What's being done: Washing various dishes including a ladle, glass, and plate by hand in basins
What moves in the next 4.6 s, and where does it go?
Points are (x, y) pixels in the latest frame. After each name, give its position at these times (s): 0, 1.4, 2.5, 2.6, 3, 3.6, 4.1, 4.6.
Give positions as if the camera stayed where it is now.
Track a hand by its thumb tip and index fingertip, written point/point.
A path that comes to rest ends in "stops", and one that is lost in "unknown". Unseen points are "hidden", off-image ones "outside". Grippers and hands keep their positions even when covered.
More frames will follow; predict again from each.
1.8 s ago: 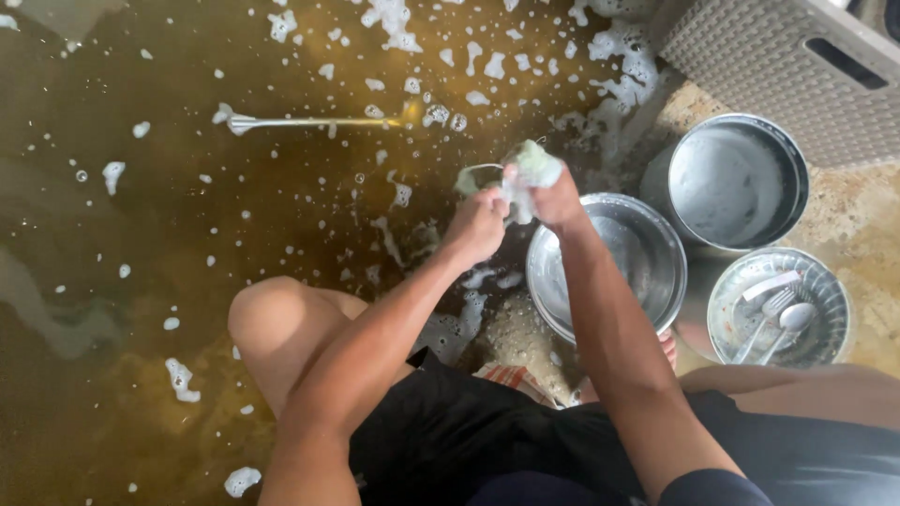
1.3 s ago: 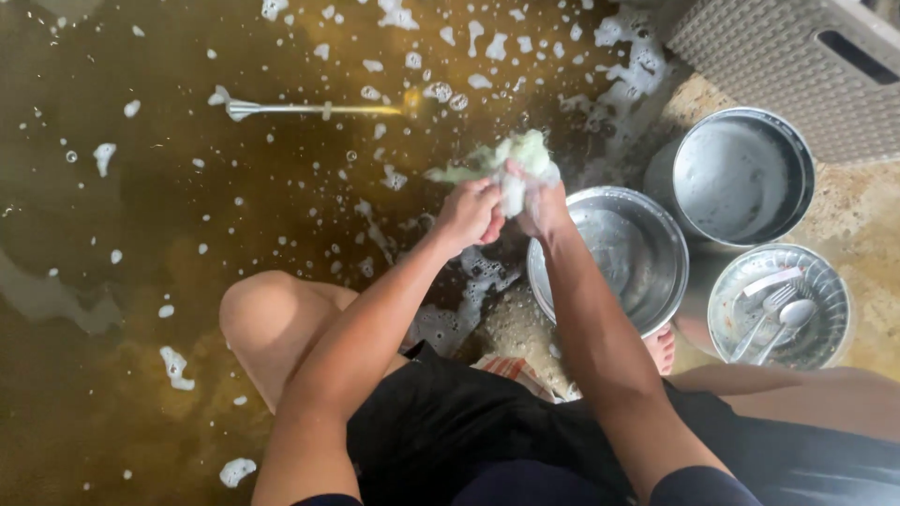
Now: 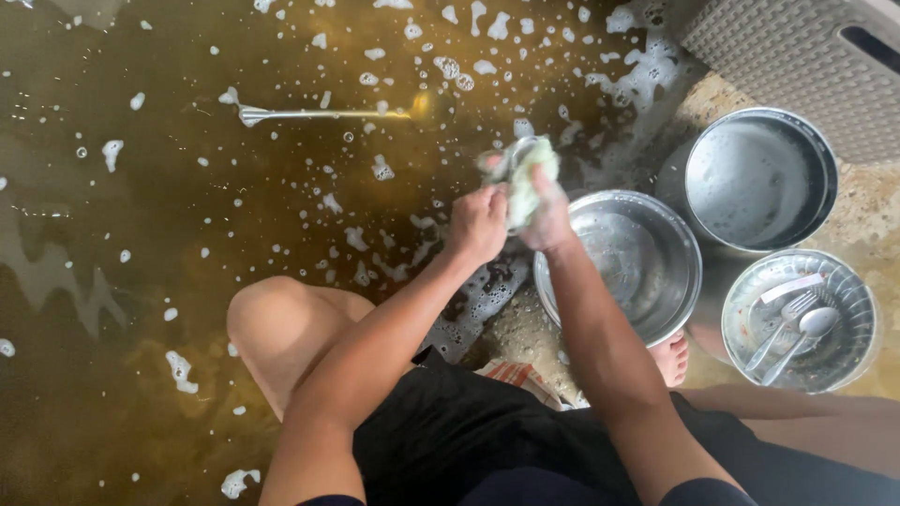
green soapy scrubbing cloth: (532, 176) (734, 205) (725, 212) (724, 206) (724, 205) (731, 200) (732, 206) (716, 130)
clear scalloped glass plate: (616, 264) (616, 264) (624, 266) (626, 259) (674, 215) (509, 113) (543, 121) (463, 67)
left hand: (500, 195)/(505, 212) (559, 233)/(562, 238) (577, 259)/(574, 250) (579, 248)/(575, 247) (629, 255)/(637, 238) (464, 129)/(467, 134) (505, 163)/(514, 150) (402, 84)/(409, 86)
right hand: (537, 159)/(512, 157) (744, 195)/(767, 194) (707, 214)/(722, 203) (710, 214)/(721, 200) (692, 205)/(733, 198) (698, 201)/(734, 185) (706, 212)/(729, 193) (755, 113)/(731, 111)

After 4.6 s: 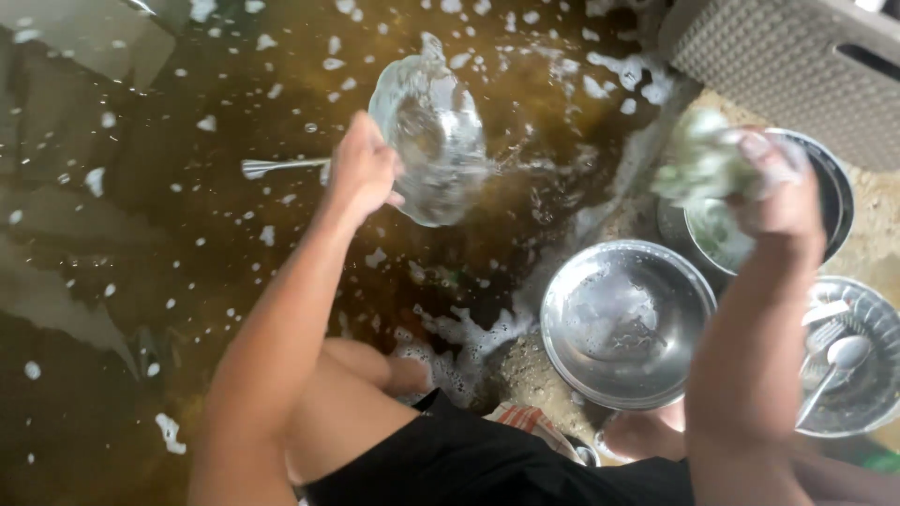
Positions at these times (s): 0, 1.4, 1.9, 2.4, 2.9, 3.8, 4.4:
green soapy scrubbing cloth: (707, 162) (451, 249) (469, 221) (487, 220) (477, 244) (536, 193) (516, 230)
clear scalloped glass plate: (427, 138) (488, 226) (495, 239) (494, 239) (488, 245) (506, 248) (461, 199)
left hand: (376, 150)/(383, 152) (439, 256)/(441, 245) (441, 261)/(445, 252) (435, 263)/(442, 259) (445, 270)/(448, 260) (462, 262)/(455, 239) (428, 234)/(393, 217)
right hand: (745, 145)/(722, 141) (451, 249)/(433, 206) (471, 238)/(447, 206) (443, 274)/(424, 242) (466, 254)/(455, 220) (505, 178)/(521, 157) (506, 225)/(517, 204)

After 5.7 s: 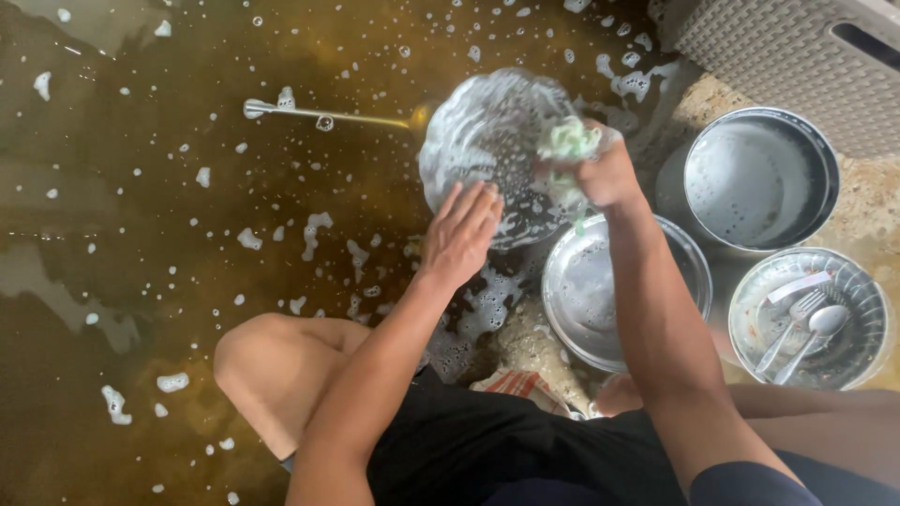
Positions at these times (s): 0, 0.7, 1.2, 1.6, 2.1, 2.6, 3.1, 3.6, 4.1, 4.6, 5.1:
green soapy scrubbing cloth: (567, 152) (563, 164) (591, 140) (530, 157) (482, 213) (479, 202) (477, 213) (469, 216) (561, 102) (464, 171) (566, 150)
clear scalloped glass plate: (502, 157) (501, 185) (513, 160) (492, 152) (485, 164) (484, 153) (492, 157) (498, 167) (505, 165) (517, 181) (490, 142)
left hand: (493, 227)/(500, 203) (508, 241)/(499, 252) (461, 190)/(428, 155) (441, 171)/(446, 159) (430, 180)/(436, 172) (425, 179)/(434, 173) (429, 178)/(437, 170) (439, 182)/(447, 177) (455, 185)/(458, 173) (462, 206)/(470, 189) (429, 171)/(427, 151)
right hand: (538, 164)/(550, 132) (551, 177)/(552, 152) (567, 152)/(578, 126) (524, 176)/(558, 146) (491, 212)/(507, 185) (494, 212)/(497, 192) (518, 198)/(508, 193) (476, 225)/(474, 211) (561, 110)/(578, 111) (458, 193)/(467, 146) (583, 117)/(561, 125)

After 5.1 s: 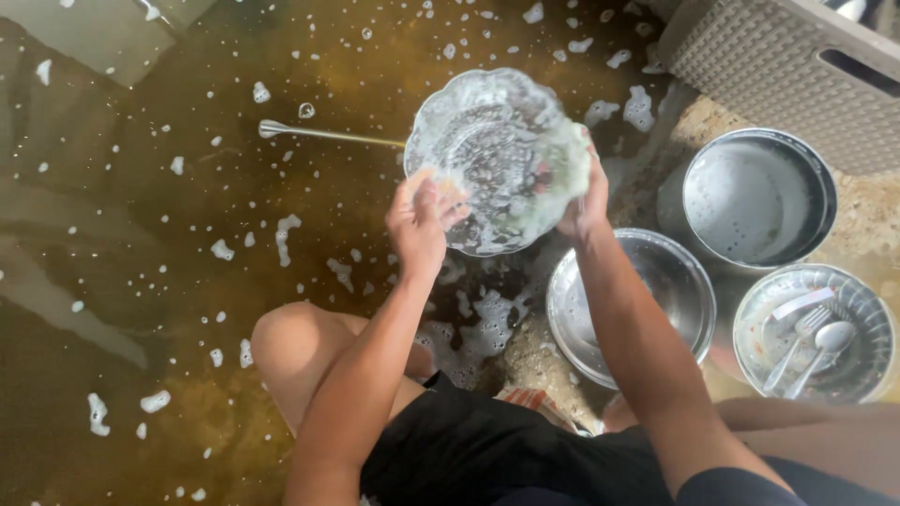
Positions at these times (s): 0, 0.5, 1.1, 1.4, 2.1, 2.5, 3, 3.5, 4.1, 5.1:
green soapy scrubbing cloth: (565, 166) (600, 165) (535, 179) (541, 165) (609, 184) (619, 164) (622, 167) (556, 165) (510, 229) (589, 199)
clear scalloped glass plate: (491, 160) (541, 192) (505, 186) (514, 223) (554, 228) (568, 218) (570, 223) (530, 239) (492, 168) (569, 185)
left hand: (432, 189)/(431, 170) (538, 285)/(539, 221) (508, 211)/(504, 223) (502, 224)/(498, 230) (526, 261)/(525, 259) (529, 268)/(539, 255) (534, 270)/(539, 260) (523, 236)/(516, 246) (480, 201)/(479, 196) (559, 233)/(541, 254)
right hand: (581, 134)/(560, 143) (612, 178)/(571, 132) (530, 179)/(507, 149) (520, 186)/(500, 158) (595, 167)/(585, 164) (603, 144)/(590, 152) (609, 145)/(594, 153) (553, 163)/(539, 165) (526, 193)/(501, 189) (580, 169)/(576, 159)

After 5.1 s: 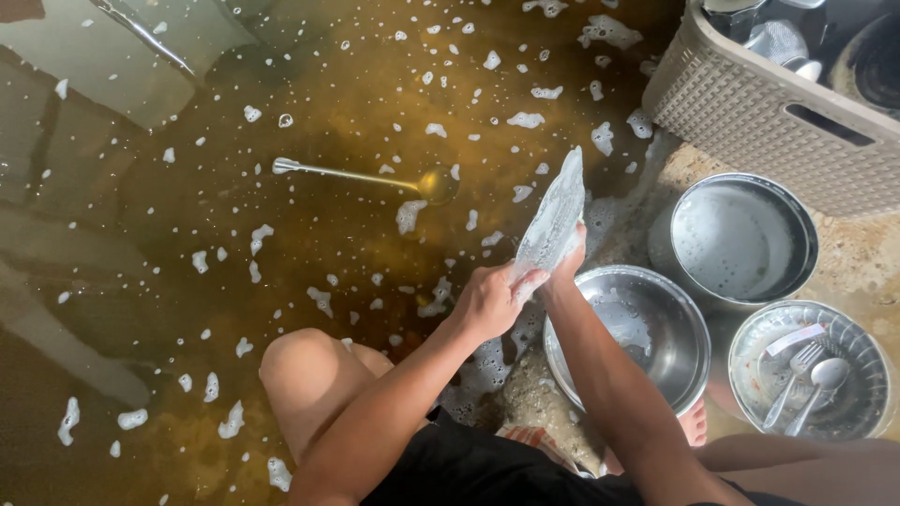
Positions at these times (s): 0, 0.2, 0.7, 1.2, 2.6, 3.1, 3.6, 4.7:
green soapy scrubbing cloth: (574, 239) (574, 239) (574, 232) (574, 224) (529, 253) (561, 228) (492, 235) (557, 225)
clear scalloped glass plate: (551, 225) (553, 227) (547, 229) (545, 232) (507, 302) (512, 268) (503, 299) (522, 244)
left hand: (543, 270)/(527, 290) (550, 275)/(527, 298) (548, 280)/(524, 297) (542, 279)/(528, 282) (499, 285)/(499, 282) (503, 266)/(491, 275) (505, 266)/(501, 272) (514, 255)/(505, 252)
right hand: (564, 211)/(560, 201) (563, 210)/(558, 198) (556, 211)/(551, 191) (554, 214)/(549, 185) (512, 249)/(508, 243) (555, 219)/(543, 219) (475, 237)/(471, 224) (566, 207)/(557, 205)

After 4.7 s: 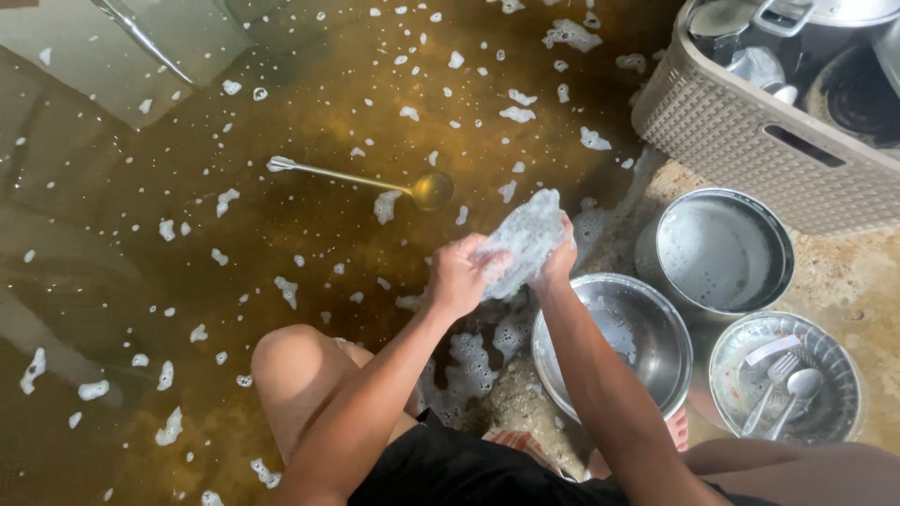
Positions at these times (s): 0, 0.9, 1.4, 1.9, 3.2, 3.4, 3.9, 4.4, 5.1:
green soapy scrubbing cloth: (553, 232) (566, 229) (567, 229) (583, 233) (478, 264) (478, 261) (493, 257) (538, 250) (526, 235)
clear scalloped glass plate: (520, 246) (533, 253) (534, 253) (545, 257) (475, 201) (473, 199) (472, 217) (476, 246) (506, 248)
left hand: (513, 256)/(504, 253) (518, 276)/(511, 273) (514, 271)/(501, 272) (529, 299)/(502, 297) (431, 239)/(418, 219) (420, 234)/(413, 219) (432, 238)/(425, 222) (458, 275)/(448, 264) (503, 274)/(498, 260)
right hand: (563, 215)/(553, 213) (577, 222)/(566, 222) (578, 217)/(565, 221) (558, 214)/(566, 215) (477, 250)/(486, 222) (490, 246)/(499, 221) (517, 240)/(516, 226) (528, 235)/(538, 220) (538, 275)/(543, 274)

